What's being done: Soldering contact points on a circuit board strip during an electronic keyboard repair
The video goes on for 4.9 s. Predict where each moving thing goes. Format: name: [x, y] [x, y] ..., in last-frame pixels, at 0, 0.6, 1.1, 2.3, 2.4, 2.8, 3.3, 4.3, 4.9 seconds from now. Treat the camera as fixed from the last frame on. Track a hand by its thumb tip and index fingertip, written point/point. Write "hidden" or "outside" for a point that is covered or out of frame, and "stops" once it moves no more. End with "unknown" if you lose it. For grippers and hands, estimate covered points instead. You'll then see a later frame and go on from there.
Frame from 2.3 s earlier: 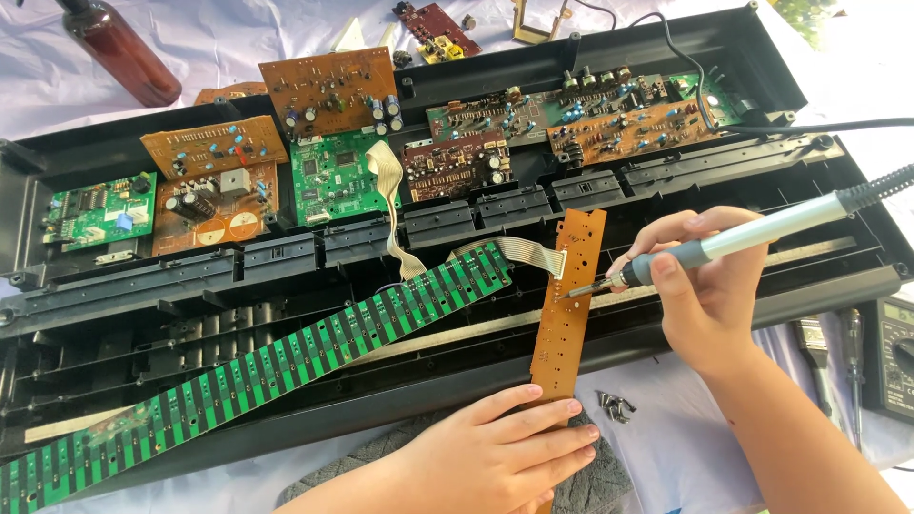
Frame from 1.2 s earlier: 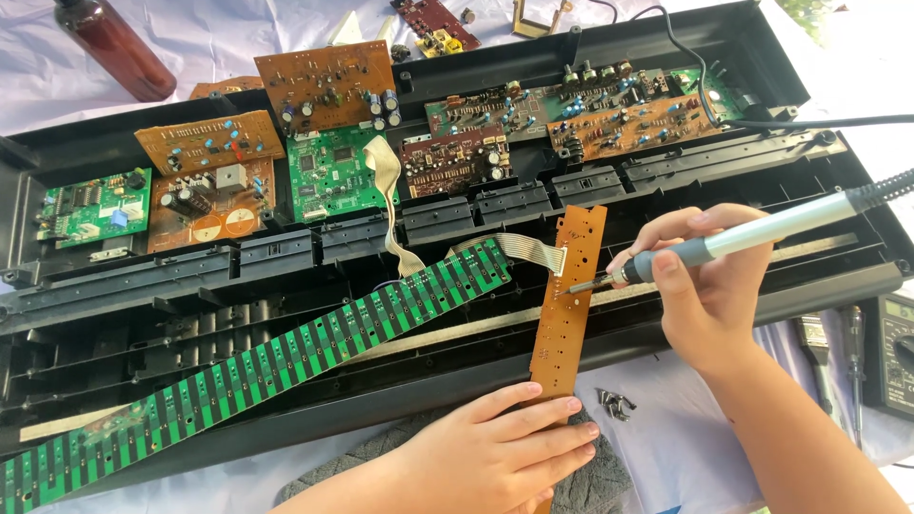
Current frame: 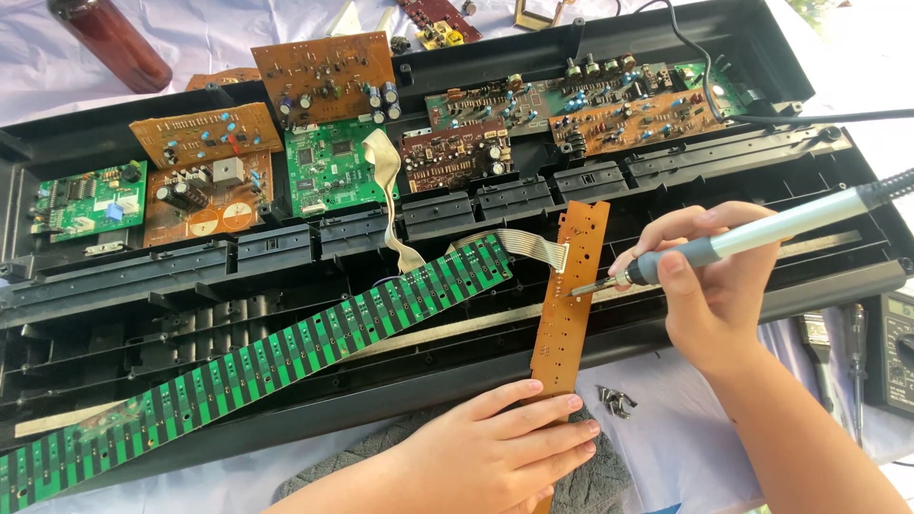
silver and grey soldering iron: [743, 238] [736, 254] [738, 252] [733, 249] [733, 248] [732, 247] [729, 248] [727, 237] [724, 237]
right hand: [672, 256]/[700, 233] [662, 267]/[695, 242] [666, 267]/[699, 239] [660, 267]/[690, 241] [661, 266]/[692, 239] [661, 267]/[691, 241] [660, 267]/[689, 241] [658, 258]/[682, 233] [654, 262]/[682, 232]

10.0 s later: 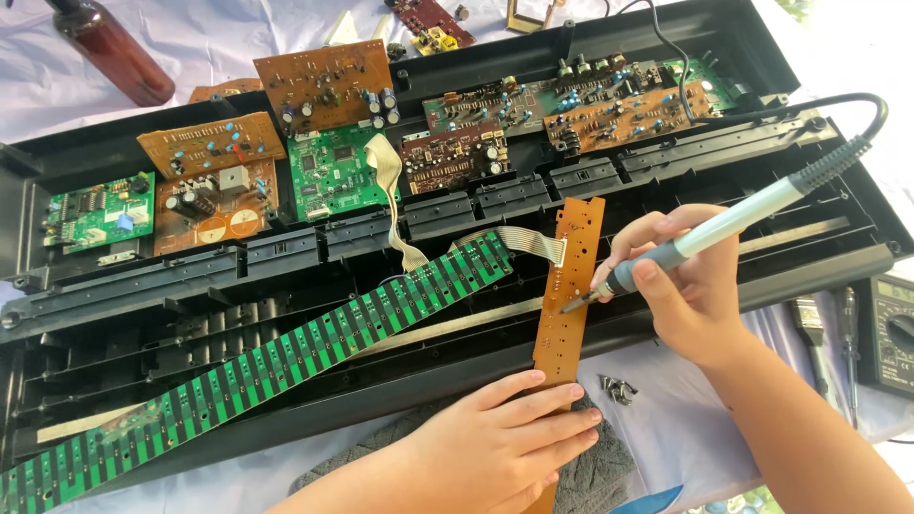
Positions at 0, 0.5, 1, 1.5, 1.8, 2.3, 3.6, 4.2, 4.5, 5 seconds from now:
silver and grey soldering iron: [701, 237] [700, 235] [700, 234] [701, 240] [706, 240] [688, 250] [686, 246] [691, 242] stops
left hand: [560, 472]/[593, 439] [562, 465]/[594, 436] [559, 468]/[593, 433] [558, 464]/[594, 436] [552, 471]/[589, 437] [550, 469]/[589, 434] [549, 473]/[589, 435] [549, 473]/[591, 434] [547, 442]/[585, 399] [555, 457]/[544, 381]

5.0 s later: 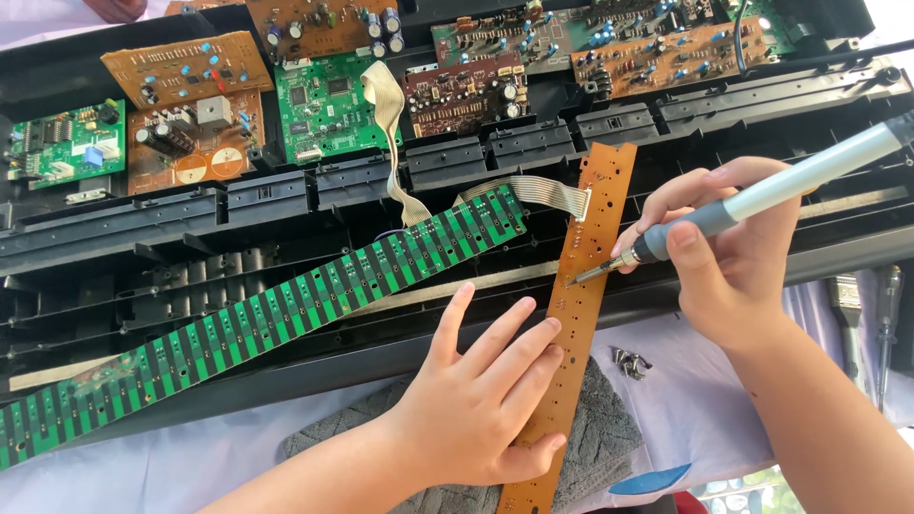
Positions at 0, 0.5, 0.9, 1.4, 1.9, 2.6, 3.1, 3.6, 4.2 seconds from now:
silver and grey soldering iron: [754, 198] [754, 201] [757, 203] [770, 198] [759, 204] [766, 216] [751, 215] stops
left hand: [562, 437]/[554, 354] [553, 418]/[558, 348] [578, 429]/[554, 337] stops
right hand: [680, 225]/[710, 192] [681, 227]/[713, 192] [686, 229]/[715, 196] [692, 224]/[727, 192] [685, 230]/[716, 197] [688, 241]/[724, 205] [679, 245]/[712, 207] [674, 245]/[709, 206] [681, 241]/[709, 205]

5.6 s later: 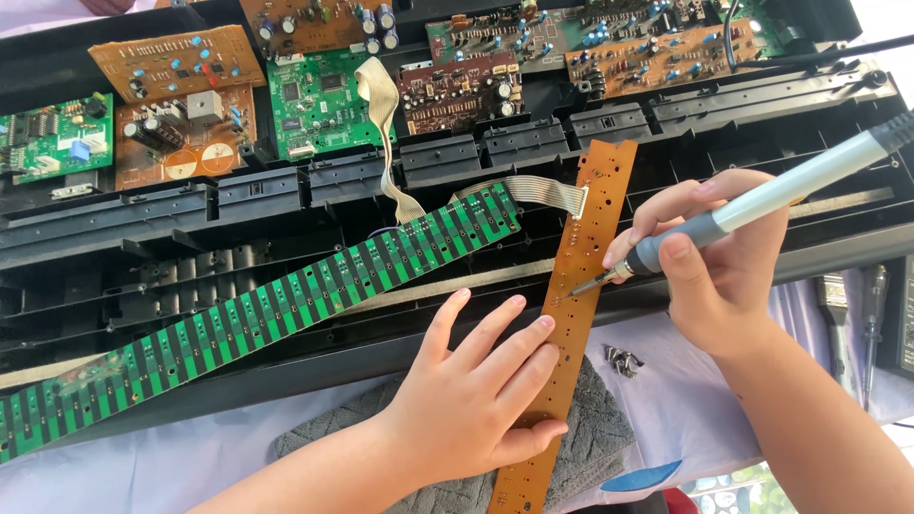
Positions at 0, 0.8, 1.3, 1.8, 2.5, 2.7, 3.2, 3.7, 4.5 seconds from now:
right hand: [674, 238]/[699, 203] [675, 240]/[702, 205] [671, 246]/[700, 214] [671, 249]/[700, 216] [671, 250]/[699, 214] [674, 247]/[702, 211] [669, 251]/[701, 216] [668, 250]/[699, 215] [670, 249]/[702, 222]

